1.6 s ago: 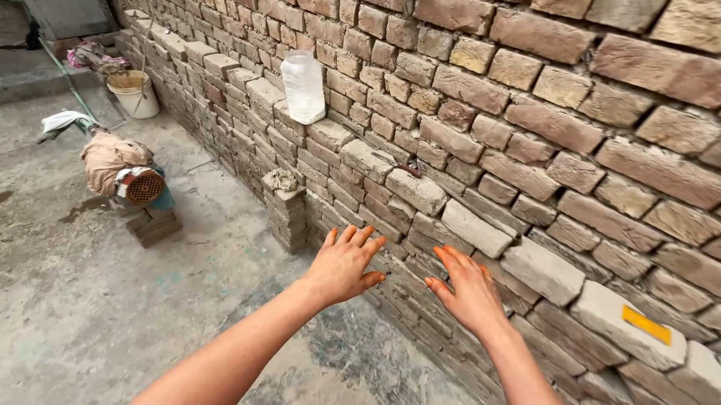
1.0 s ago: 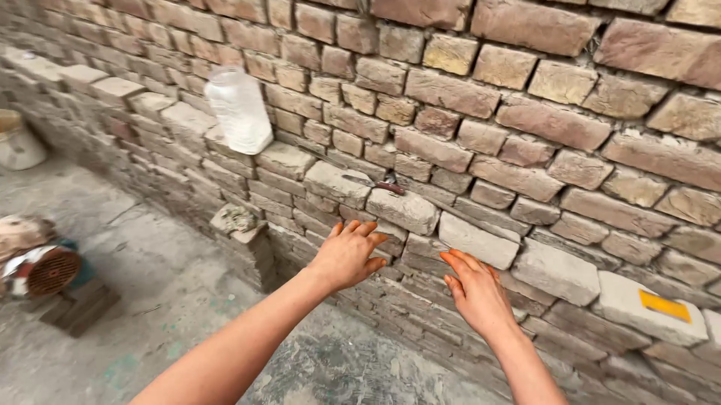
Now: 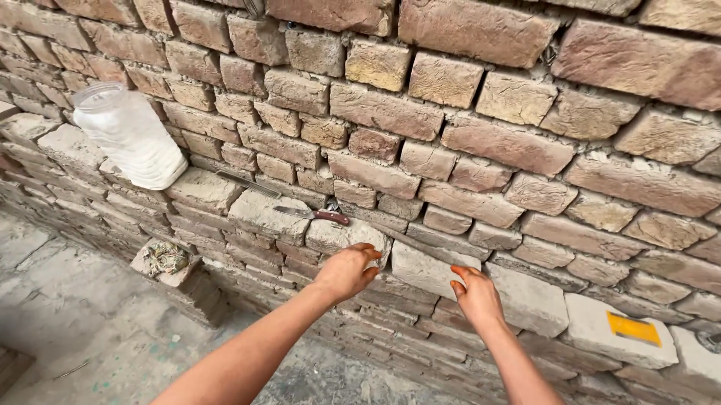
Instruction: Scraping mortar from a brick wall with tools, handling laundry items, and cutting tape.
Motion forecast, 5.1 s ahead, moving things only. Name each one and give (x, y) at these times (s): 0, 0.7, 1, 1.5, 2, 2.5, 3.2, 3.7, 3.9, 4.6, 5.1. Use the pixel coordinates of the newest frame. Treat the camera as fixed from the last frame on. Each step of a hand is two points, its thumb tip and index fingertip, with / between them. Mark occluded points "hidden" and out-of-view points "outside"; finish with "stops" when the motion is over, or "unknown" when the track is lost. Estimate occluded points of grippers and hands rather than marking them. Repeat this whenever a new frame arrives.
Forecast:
long rusty metal file: (430, 250) (430, 250) (430, 250) (424, 255) (425, 257) (420, 264) (405, 269) (392, 271) (385, 272) (351, 264) (336, 264)
left hand: (376, 270)/(377, 255) (409, 273)/(407, 254) (410, 274)/(405, 258) (396, 275)/(394, 265) (393, 276)/(393, 267) (385, 272)/(383, 266) (368, 246)/(372, 256) (354, 249)/(362, 260) (346, 250)/(354, 261) (318, 250)/(326, 260) (304, 247)/(311, 257)
right hand: (454, 282)/(454, 266) (438, 273)/(440, 257) (438, 275)/(440, 259) (438, 275)/(438, 261) (438, 278)/(438, 266) (436, 286)/(435, 274) (427, 286)/(420, 282) (414, 283)/(408, 279) (406, 283)/(398, 282) (374, 276)/(369, 272) (349, 248)/(348, 242)

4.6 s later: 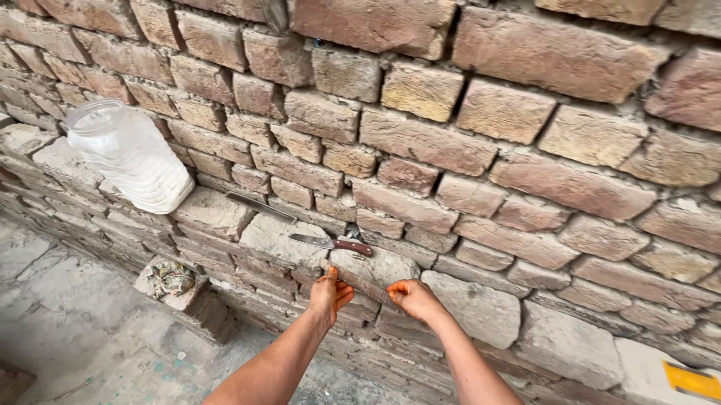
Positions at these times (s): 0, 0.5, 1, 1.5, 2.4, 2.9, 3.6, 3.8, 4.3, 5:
long rusty metal file: (372, 288) (357, 289) (353, 286) (365, 276) (434, 290) (463, 299) (528, 350) (548, 388) outside hidden
small metal bolt: hidden (362, 261) (368, 265) (401, 254) (474, 308) (508, 324) outside outside outside hidden
left hand: (333, 267)/(341, 278) (318, 264)/(325, 273) (317, 263)/(325, 272) (318, 255)/(326, 263) (364, 265)/(375, 272) (391, 267)/(401, 275) (460, 283)/(470, 295) (480, 304)/(490, 317) outside outside
right hand: (393, 296)/(388, 291) (367, 267)/(366, 259) (369, 266)/(368, 264) (411, 255)/(407, 245) (486, 301)/(475, 295) (521, 316)/(509, 307) outside/(585, 395) outside outside unknown

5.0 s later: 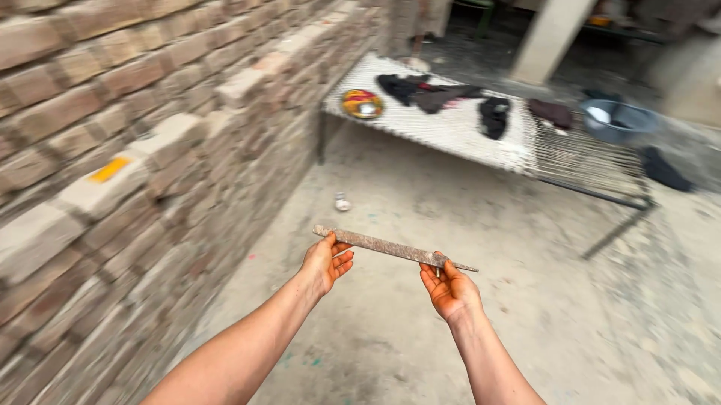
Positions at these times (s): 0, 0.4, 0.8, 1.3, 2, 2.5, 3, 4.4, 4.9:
long rusty metal file: (392, 249) (516, 256) (570, 234) (628, 229) outside outside outside outside outside
small metal bolt: (438, 268) (560, 291) (609, 273) (665, 271) outside outside outside outside outside
left hand: (331, 234)/(343, 239) (459, 226)/(467, 234) (520, 199)/(526, 208) (582, 190)/(588, 200) (709, 215)/(713, 225) outside outside outside outside
right hand: (450, 261)/(437, 254) (576, 288)/(562, 277) (628, 271)/(613, 261) (685, 270)/(669, 260) outside outside outside outside outside

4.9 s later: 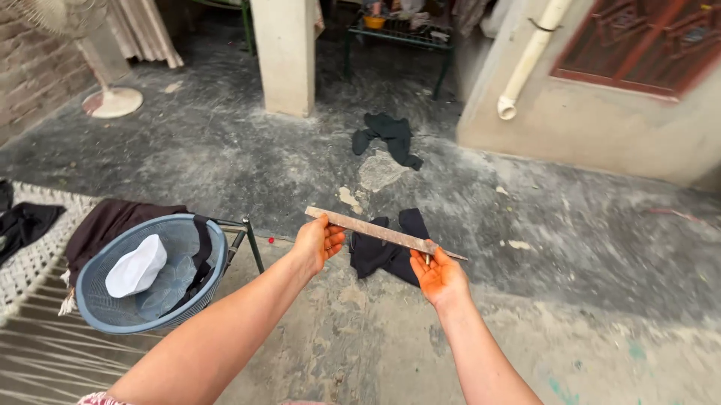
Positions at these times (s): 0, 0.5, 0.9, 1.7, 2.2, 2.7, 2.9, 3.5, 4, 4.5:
long rusty metal file: (383, 233) (353, 158) (344, 103) (345, 57) (339, 44) (348, 20) (355, 11) outside outside outside
small metal bolt: (428, 256) (389, 177) (373, 122) (368, 71) (357, 60) (365, 37) (371, 26) (383, 11) (404, 10) hidden
left hand: (324, 215)/(338, 222) (307, 145)/(319, 152) (306, 88)/(314, 93) (316, 44)/(321, 49) (315, 30)/(319, 36) (327, 6)/(331, 11) outside/(340, 2) outside outside outside
right hand: (439, 247)/(428, 242) (398, 170)/(389, 167) (381, 115)/(374, 113) (374, 65)/(369, 64) (364, 56)/(360, 54) (371, 33)/(367, 31) (376, 22)/(373, 21) (388, 8)/(386, 7) (409, 7)/(407, 8) (416, 3)/(416, 4)

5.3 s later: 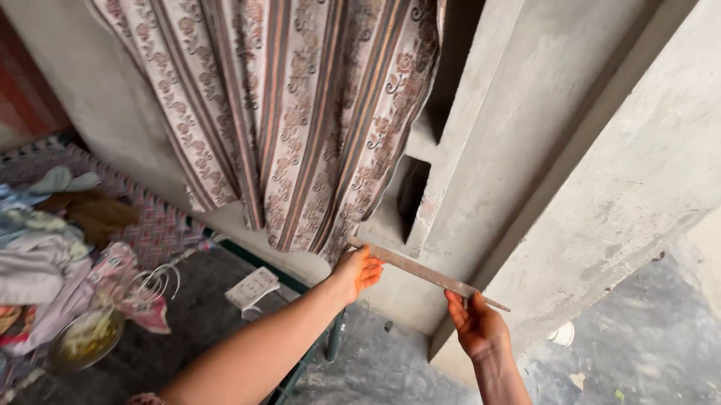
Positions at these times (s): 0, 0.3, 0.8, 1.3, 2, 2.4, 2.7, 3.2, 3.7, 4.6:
long rusty metal file: (424, 271) (435, 191) (426, 161) (416, 148) (420, 151) (415, 141) (417, 144) (390, 127) stops
left hand: (367, 247)/(376, 258) (396, 216)/(403, 226) (414, 214)/(419, 222) (416, 208)/(420, 213) (423, 211)/(425, 210) (426, 203)/(428, 202) (425, 205)/(426, 207) (411, 200)/(416, 204) (414, 207)/(420, 225) (457, 284)/(463, 297)
right hand: (479, 294)/(469, 291) (482, 266)/(473, 261) (454, 257)/(450, 253) (432, 228)/(429, 224) (425, 220)/(421, 218) (447, 205)/(435, 210) (449, 204)/(437, 211) (438, 205)/(430, 207) (424, 240)/(438, 237) (465, 331)/(477, 328)

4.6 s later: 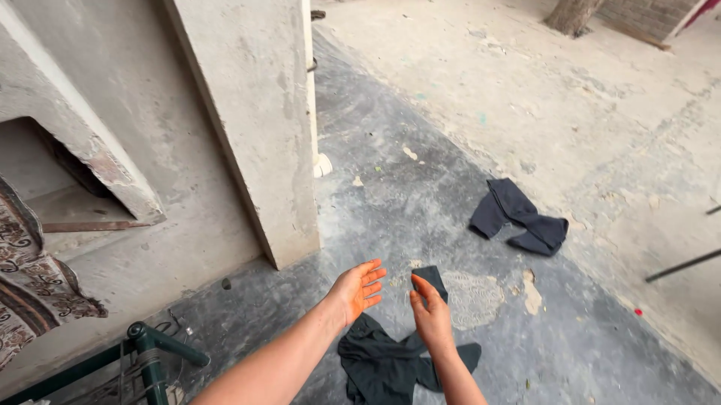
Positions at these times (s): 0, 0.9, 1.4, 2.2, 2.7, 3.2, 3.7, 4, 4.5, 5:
dark green trousers: (394, 360) (394, 360) (394, 360) (394, 360) (411, 303) (390, 313) (421, 303) (413, 270) (426, 245) (406, 228)
left hand: (370, 262)/(380, 261) (362, 310)/(366, 308) (377, 308)/(376, 309) (373, 306)/(373, 307) (372, 298)/(371, 297) (385, 333)/(352, 315) (394, 294)/(393, 288) (401, 238)/(399, 233) (433, 199)/(429, 191) (425, 186)/(424, 183)
right hand: (412, 292)/(415, 276) (417, 312)/(412, 303) (404, 317)/(402, 309) (407, 319)/(406, 319) (413, 327)/(421, 328) (392, 284)/(383, 282) (495, 278)/(487, 269) (473, 257)/(466, 252) (435, 222)/(451, 204) (466, 195)/(469, 188)

